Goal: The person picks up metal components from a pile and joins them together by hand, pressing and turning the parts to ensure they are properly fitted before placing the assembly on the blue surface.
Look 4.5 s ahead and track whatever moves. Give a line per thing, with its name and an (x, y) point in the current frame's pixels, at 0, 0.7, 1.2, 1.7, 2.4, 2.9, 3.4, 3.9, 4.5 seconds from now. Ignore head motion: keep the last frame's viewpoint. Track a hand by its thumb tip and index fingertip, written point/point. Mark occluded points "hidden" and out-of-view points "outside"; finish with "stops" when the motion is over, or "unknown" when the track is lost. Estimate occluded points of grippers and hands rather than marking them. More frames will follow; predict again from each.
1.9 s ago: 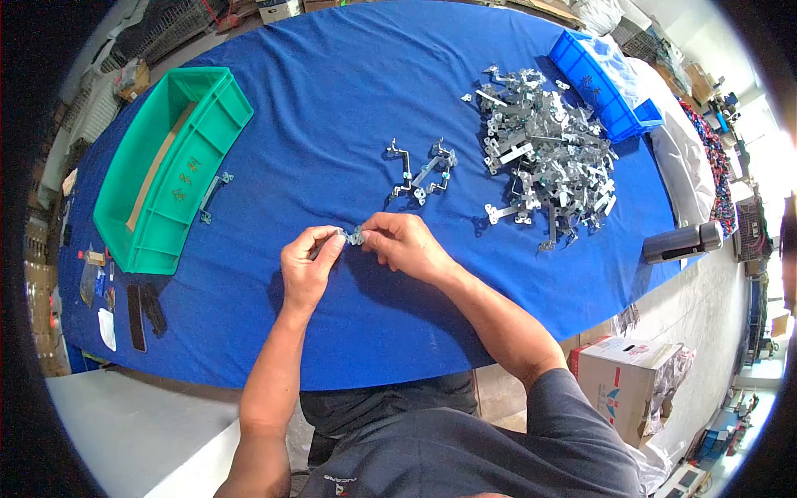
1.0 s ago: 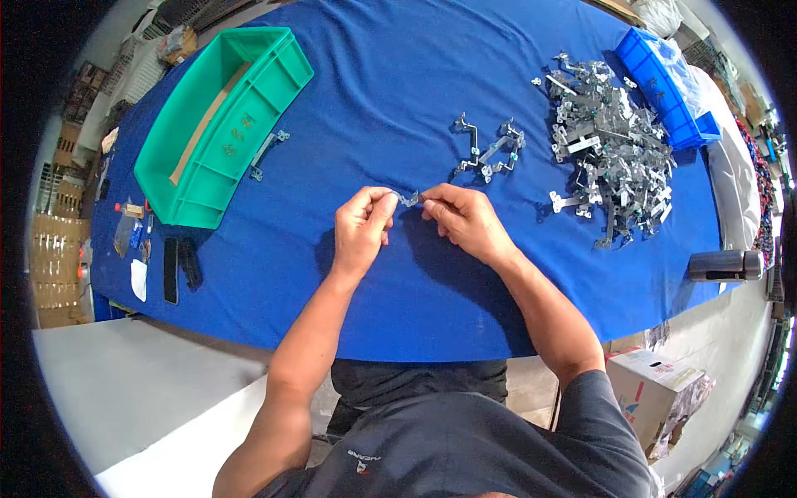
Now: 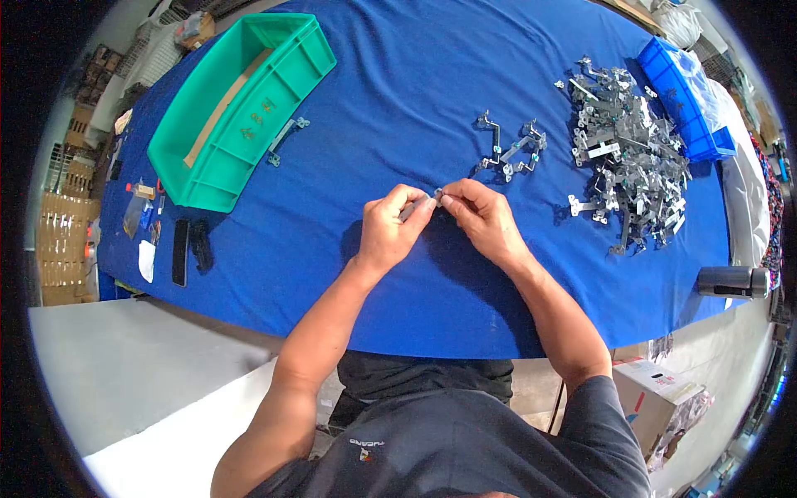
left hand: (428, 202)/(424, 201) (422, 195)/(418, 197) (415, 192)/(411, 194) (414, 192)/(413, 196) (418, 195)/(415, 198) (420, 197)/(416, 202) (428, 203)/(422, 208) (417, 192)/(414, 197) (419, 194)/(417, 200)
right hand: (445, 198)/(444, 194) (443, 202)/(441, 201) (445, 202)/(440, 206) (445, 203)/(441, 203) (443, 206)/(441, 205) (444, 205)/(442, 203) (459, 186)/(459, 184) (444, 203)/(443, 205) (445, 203)/(446, 202)

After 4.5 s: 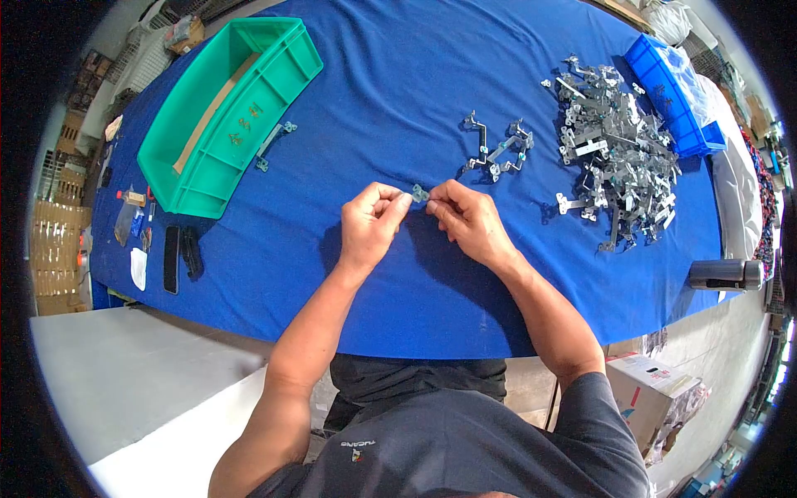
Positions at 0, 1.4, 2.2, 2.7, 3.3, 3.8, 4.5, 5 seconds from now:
silver metal hinge bracket: (408, 197) (411, 204) (409, 202) (407, 195) (409, 202) (303, 138) (273, 139) (276, 147)
left hand: (406, 196)/(404, 202) (412, 201)/(408, 206) (417, 202)/(410, 207) (405, 193)/(403, 200) (417, 201)/(409, 205) (319, 134)/(309, 134) (302, 134)/(286, 110) (478, 170)/(475, 141)
right hand: (432, 205)/(433, 203) (441, 191)/(441, 185) (433, 201)/(433, 193) (430, 208)/(428, 206) (430, 205)/(433, 201) (428, 205)/(432, 203) (427, 209)/(430, 207) (422, 221)/(425, 216)

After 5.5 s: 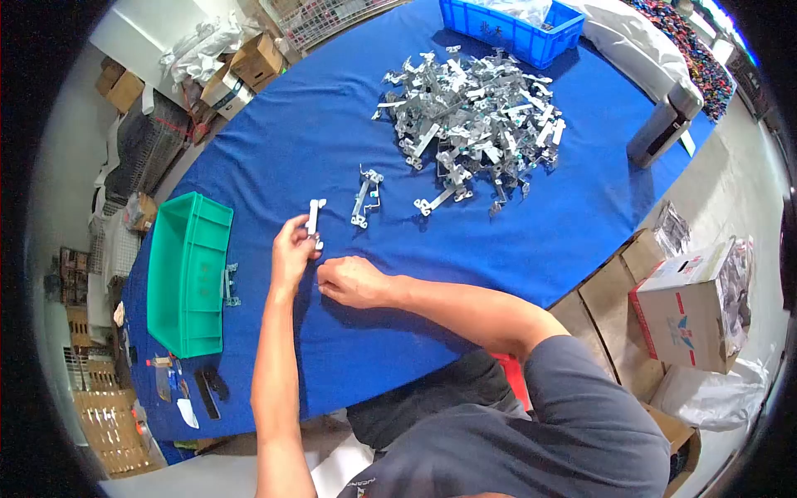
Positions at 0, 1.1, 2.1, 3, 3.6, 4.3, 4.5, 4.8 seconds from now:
silver metal hinge bracket: (313, 222) (310, 273) (305, 272) (312, 272) (312, 270) (325, 275) (313, 271) (318, 271)
left hand: (311, 239)/(308, 216) (312, 274)/(302, 262) (300, 271)/(302, 262) (308, 273)/(307, 266) (308, 273)/(303, 270) (321, 277)/(316, 270) (307, 275)/(303, 271) (311, 275)/(307, 269)
right hand: (323, 290)/(328, 285) (319, 280)/(325, 276) (321, 277)/(325, 273) (324, 264)/(322, 261) (324, 259)/(324, 260) (323, 253)/(321, 254) (327, 265)/(328, 264) (329, 264)/(328, 263)

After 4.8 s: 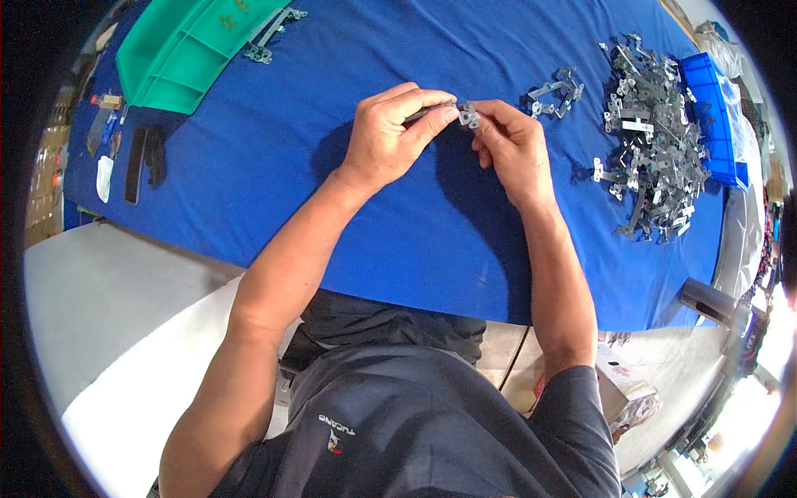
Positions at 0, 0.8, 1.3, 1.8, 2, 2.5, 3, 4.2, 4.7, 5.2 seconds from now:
right hand: (471, 118)/(462, 113) (470, 115)/(460, 113) (475, 111)/(463, 107) (488, 100)/(475, 101) (472, 115)/(462, 114) (472, 118)/(461, 116) (471, 117)/(461, 115) (470, 116)/(463, 115) (472, 117)/(461, 115) (499, 96)/(484, 96)

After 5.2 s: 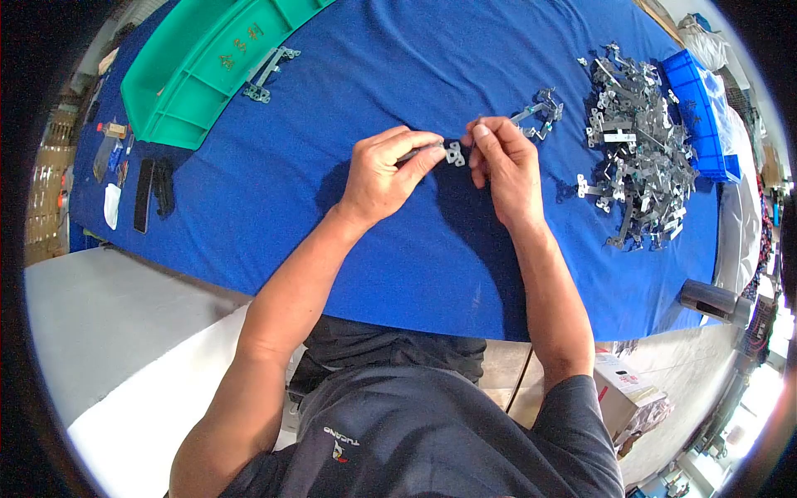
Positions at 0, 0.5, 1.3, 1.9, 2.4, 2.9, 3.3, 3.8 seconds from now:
silver metal hinge bracket: (432, 149) (429, 143) (429, 143) (422, 136) (430, 145) (426, 138) (430, 144) (421, 134)
left hand: (439, 151)/(438, 138) (435, 144)/(434, 134) (436, 145)/(432, 136) (426, 135)/(424, 125) (437, 147)/(434, 135) (433, 141)/(430, 129) (438, 147)/(435, 134) (427, 136)/(426, 125)
right hand: (479, 126)/(465, 127) (459, 144)/(448, 142) (455, 146)/(445, 143) (456, 146)/(450, 147) (459, 143)/(449, 142) (460, 141)/(452, 144) (463, 138)/(451, 139) (458, 145)/(449, 142)

